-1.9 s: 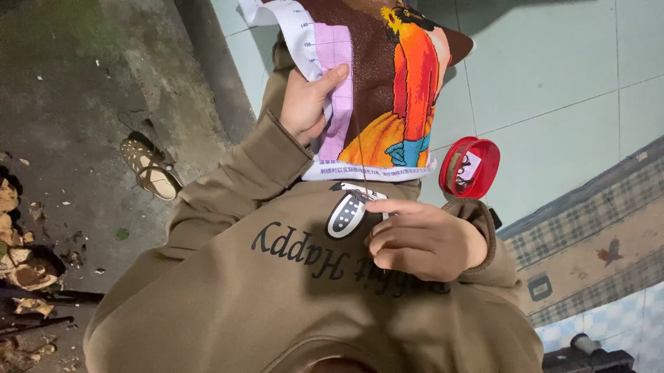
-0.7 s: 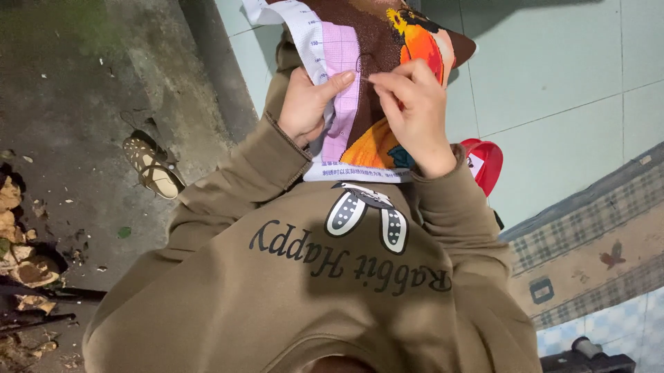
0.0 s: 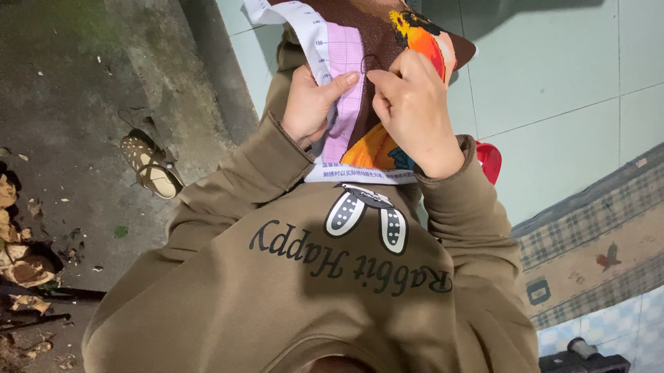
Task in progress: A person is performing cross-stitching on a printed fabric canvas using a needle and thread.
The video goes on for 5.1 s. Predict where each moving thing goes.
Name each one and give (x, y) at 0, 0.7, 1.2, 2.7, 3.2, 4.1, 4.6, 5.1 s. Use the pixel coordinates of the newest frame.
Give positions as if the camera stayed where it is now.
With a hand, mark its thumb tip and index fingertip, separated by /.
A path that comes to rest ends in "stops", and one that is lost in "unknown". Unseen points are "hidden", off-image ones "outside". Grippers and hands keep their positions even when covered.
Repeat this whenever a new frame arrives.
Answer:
needle with brown thread: (367, 73) (371, 76) (370, 76) (362, 69) (441, 130) (391, 98) (366, 75) (368, 75)
right hand: (382, 89)/(371, 78) (386, 79)/(378, 77) (386, 80)/(378, 78) (366, 81)/(363, 66) (453, 141)/(460, 143) (399, 104)/(396, 101) (383, 86)/(371, 75) (381, 84)/(374, 76)

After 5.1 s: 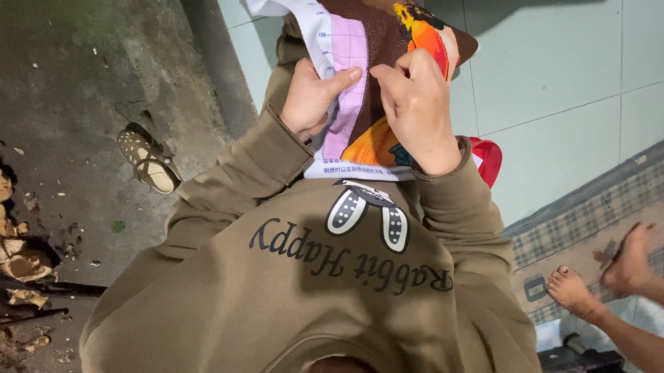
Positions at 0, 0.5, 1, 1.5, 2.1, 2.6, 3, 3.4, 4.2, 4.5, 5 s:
printed cross-stitch canvas: (373, 86) (375, 86) (376, 87) (368, 87) (385, 71) (387, 75) (382, 84) (375, 88) stops
needle with brown thread: (369, 70) (371, 72) (371, 73) (366, 68) (498, 172) (536, 150) (400, 96) (373, 74) (379, 77) (375, 76) (373, 77)
right hand: (383, 79)/(375, 71) (385, 74)/(378, 72) (386, 76)/(377, 73) (369, 76)/(368, 61) (524, 224)/(570, 220) (605, 173)/(622, 173) (411, 104)/(407, 97) (390, 86)/(379, 75) (389, 80)/(386, 78) (390, 81)/(383, 79) (389, 82)/(381, 79)

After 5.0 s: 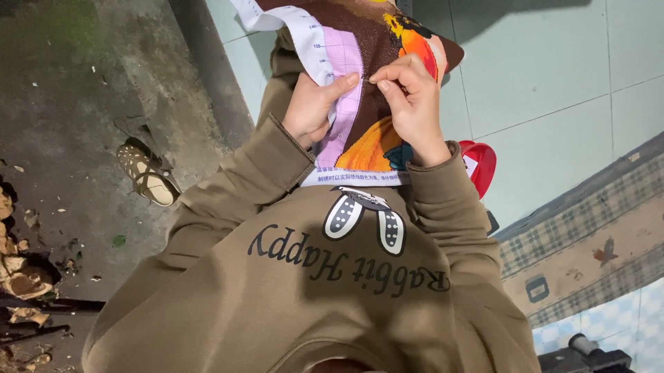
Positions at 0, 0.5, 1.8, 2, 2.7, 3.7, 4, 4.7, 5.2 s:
needle with brown thread: (366, 80) (370, 85) (363, 81) (364, 81) (365, 83) (408, 74) (422, 65) (361, 84) (363, 84)
right hand: (382, 84)/(374, 82) (382, 92)/(379, 87) (378, 92)/(368, 81) (379, 95)/(370, 82) (381, 87)/(371, 84) (462, 75)/(469, 67) (449, 86)/(452, 78) (377, 95)/(366, 84) (372, 86)/(370, 84)

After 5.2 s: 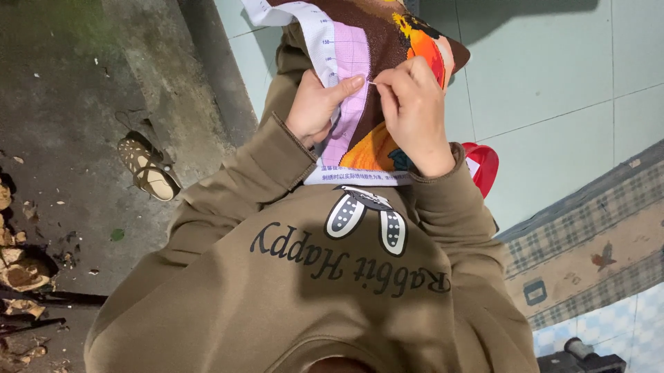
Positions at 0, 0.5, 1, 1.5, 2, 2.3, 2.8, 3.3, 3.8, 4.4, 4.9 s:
needle with brown thread: (371, 83) (373, 84) (365, 82) (491, 78) (370, 83) (369, 83) (373, 84) (373, 84) (372, 84) (494, 89) (371, 83)
right hand: (380, 85)/(379, 83) (387, 87)/(378, 84) (367, 85)/(362, 81) (534, 92)/(537, 86) (383, 95)/(374, 83) (382, 96)/(374, 83) (381, 86)/(380, 84) (387, 88)/(380, 86) (381, 89)/(379, 85) (548, 122)/(567, 120) (387, 95)/(377, 84)

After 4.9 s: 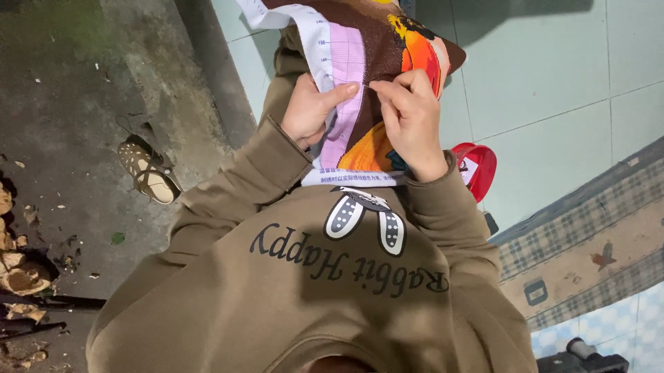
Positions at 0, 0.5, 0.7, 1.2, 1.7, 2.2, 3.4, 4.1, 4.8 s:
needle with brown thread: (367, 85) (367, 85) (368, 85) (368, 87) (359, 87) (394, 193) (366, 88) (378, 86) (378, 118)
left hand: (351, 89)/(354, 77) (352, 90)/(355, 76) (353, 90)/(354, 75) (354, 87)/(355, 70) (354, 86)/(357, 77) (347, 86)/(351, 74) (351, 92)/(354, 75) (336, 72)/(348, 70) (309, 60)/(316, 69)
right hand: (383, 96)/(373, 86) (381, 98)/(371, 86) (377, 91)/(374, 85) (384, 92)/(375, 87) (365, 86)/(359, 83) (408, 190)/(409, 199) (376, 98)/(372, 91) (389, 93)/(385, 88) (387, 121)/(386, 120)

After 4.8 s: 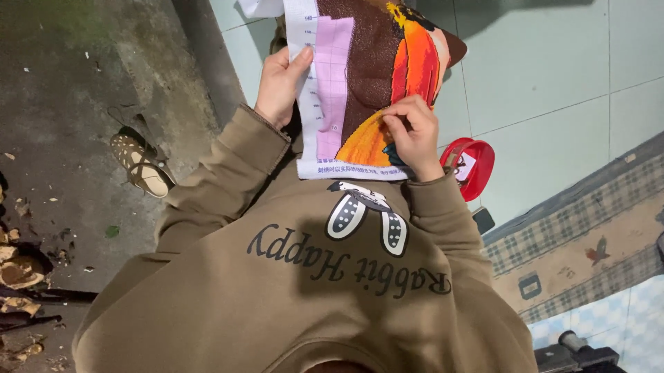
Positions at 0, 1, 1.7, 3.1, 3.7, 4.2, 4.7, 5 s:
needle with brown thread: (379, 113) (403, 82) (365, 80) (372, 80) (378, 112) (457, 96) (359, 84) (363, 85)
left hand: (308, 52)/(315, 61) (351, 84)/(352, 69) (350, 84)/(351, 69) (358, 80)/(360, 62) (349, 82)/(350, 72) (343, 86)/(344, 66) (345, 86)/(346, 69) (350, 86)/(349, 68)
right hand: (388, 116)/(386, 115) (408, 93)/(408, 89) (380, 93)/(369, 82) (385, 85)/(377, 82) (415, 112)/(404, 107) (496, 113)/(499, 109) (376, 98)/(364, 85) (380, 96)/(370, 86)

